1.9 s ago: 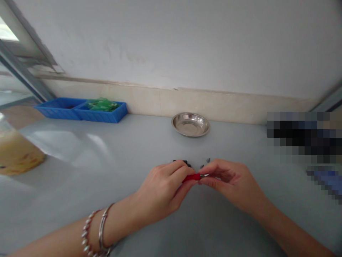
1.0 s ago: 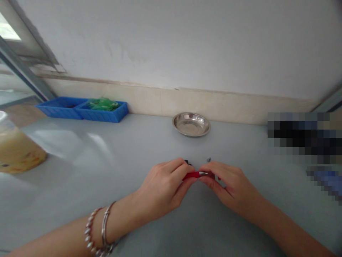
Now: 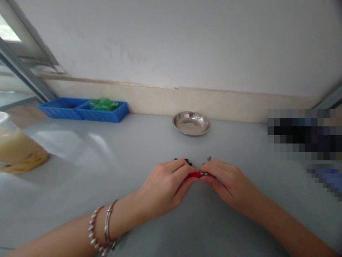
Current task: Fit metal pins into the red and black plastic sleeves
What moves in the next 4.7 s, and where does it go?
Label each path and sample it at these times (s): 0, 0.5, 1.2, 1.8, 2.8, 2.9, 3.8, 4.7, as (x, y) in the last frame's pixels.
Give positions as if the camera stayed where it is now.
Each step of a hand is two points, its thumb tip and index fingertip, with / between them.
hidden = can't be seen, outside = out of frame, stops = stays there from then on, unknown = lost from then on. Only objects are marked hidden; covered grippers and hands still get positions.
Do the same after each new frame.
conical metal pin: (204, 173) (205, 181) (205, 190) (204, 184) (203, 175) (203, 175) (203, 174) hidden
left hand: (195, 179)/(196, 177) (195, 181)/(196, 178) (190, 174)/(191, 172) (192, 175)/(192, 173) (195, 177)/(195, 175) (196, 178)/(197, 176) stops
right hand: (201, 176)/(198, 180) (200, 177)/(200, 182) (196, 197)/(197, 183) (204, 186)/(198, 190) (202, 178)/(202, 179) (202, 180)/(203, 180) (198, 179)/(199, 176) (200, 174)/(200, 184)

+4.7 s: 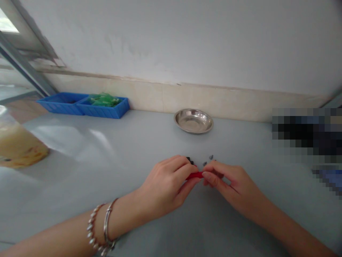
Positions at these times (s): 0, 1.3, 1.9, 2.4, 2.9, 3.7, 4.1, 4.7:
right hand: (203, 174)/(202, 184) (204, 175)/(206, 185) (204, 177)/(202, 182) (203, 179)/(198, 179) (200, 181)/(203, 183) (201, 183)/(205, 189) (202, 179)/(208, 192) (203, 176)/(204, 184)

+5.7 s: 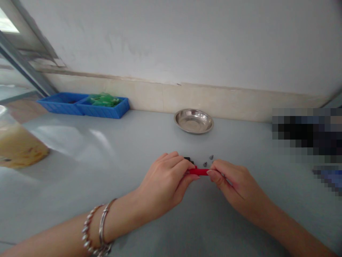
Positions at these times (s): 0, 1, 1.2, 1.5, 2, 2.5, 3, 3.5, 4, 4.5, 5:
red plastic sleeve: (199, 172) (201, 190) (199, 193) stops
left hand: (196, 175)/(194, 177) (195, 176)/(191, 177) (194, 178)/(191, 176) (190, 180)/(190, 175) (188, 176)/(189, 174) (189, 174)/(188, 174) (192, 173)/(192, 174) stops
right hand: (208, 171)/(216, 186) (204, 192)/(205, 195) (201, 194)/(202, 195) (203, 196)/(203, 195) (200, 195)/(201, 196) (210, 168)/(208, 171) (211, 165)/(207, 163) (212, 166)/(207, 167) (211, 168)/(205, 166) (221, 171)/(209, 165) (224, 170)/(211, 166)

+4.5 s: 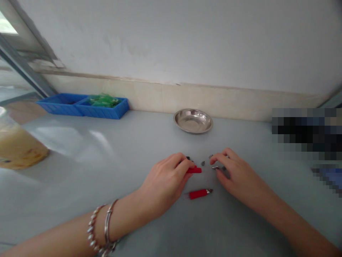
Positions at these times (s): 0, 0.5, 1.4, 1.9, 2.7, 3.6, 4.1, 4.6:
conical metal pin: (215, 168) (216, 166) (210, 168) (209, 168) (209, 168) (208, 171) stops
left hand: (191, 171)/(193, 171) (192, 173)/(193, 173) (193, 172)/(196, 172) (192, 173)/(196, 173) (192, 173)/(196, 172) (192, 173)/(196, 172) (192, 174)/(199, 172) (190, 178)/(198, 175)
right hand: (221, 170)/(208, 165) (223, 170)/(211, 166) (207, 170)/(208, 169) (206, 172)/(208, 168) (203, 172)/(200, 169) (204, 173)/(208, 184) (201, 176)/(200, 168) (202, 176)/(206, 185)

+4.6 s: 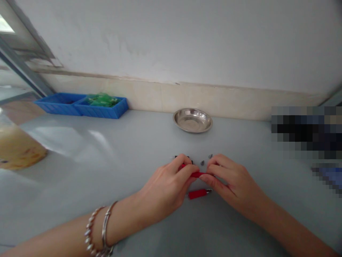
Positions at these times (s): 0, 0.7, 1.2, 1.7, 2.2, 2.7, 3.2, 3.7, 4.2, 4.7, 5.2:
red plastic sleeve: (197, 174) (197, 172) (196, 171) (196, 173) (196, 173) (196, 174) (194, 177) (192, 179) (194, 180) (195, 185) (195, 187)
conical metal pin: (209, 171) (209, 172) (208, 172) (208, 172) (208, 173) (208, 173) (205, 175) (202, 178) (203, 180) (205, 186) (205, 188)
conical metal pin: (203, 163) (203, 163) (203, 163) (203, 163) (203, 163) (203, 163) (203, 163) (203, 163) (204, 163) (206, 166) (209, 167)
left hand: (190, 178)/(199, 175) (192, 175)/(198, 172) (192, 176)/(198, 172) (192, 176)/(197, 174) (192, 177)/(197, 174) (191, 178)/(196, 176) (191, 183)/(194, 180) (189, 185)/(193, 180) (202, 207)/(198, 182) (194, 197)/(195, 189) (195, 200)/(195, 190)
right hand: (202, 176)/(206, 185) (203, 176)/(201, 174) (202, 176)/(200, 172) (203, 174)/(208, 184) (202, 176)/(204, 180) (201, 175)/(203, 181) (203, 174)/(202, 177) (207, 169)/(203, 169) (207, 168)/(202, 161) (210, 169)/(202, 166) (209, 168)/(204, 170)

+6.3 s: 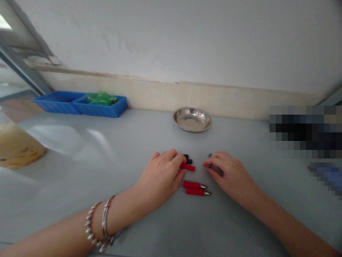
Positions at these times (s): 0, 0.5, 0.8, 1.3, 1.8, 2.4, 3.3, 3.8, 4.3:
red plastic sleeve: (188, 167) (189, 167) (189, 167) (189, 166) (193, 163) (195, 162) (196, 164) (195, 165) (195, 167)
black plastic sleeve: (185, 156) (182, 148) stops
black plastic sleeve: (188, 161) (186, 154) (186, 155) (188, 159) stops
right hand: (208, 167)/(202, 169) (209, 167)/(207, 166) (210, 167)/(208, 166) (209, 166)/(208, 166) (206, 167)/(202, 169) (208, 162)/(204, 160) (208, 161)/(205, 160) (207, 163)/(204, 161) (206, 166)/(202, 164)

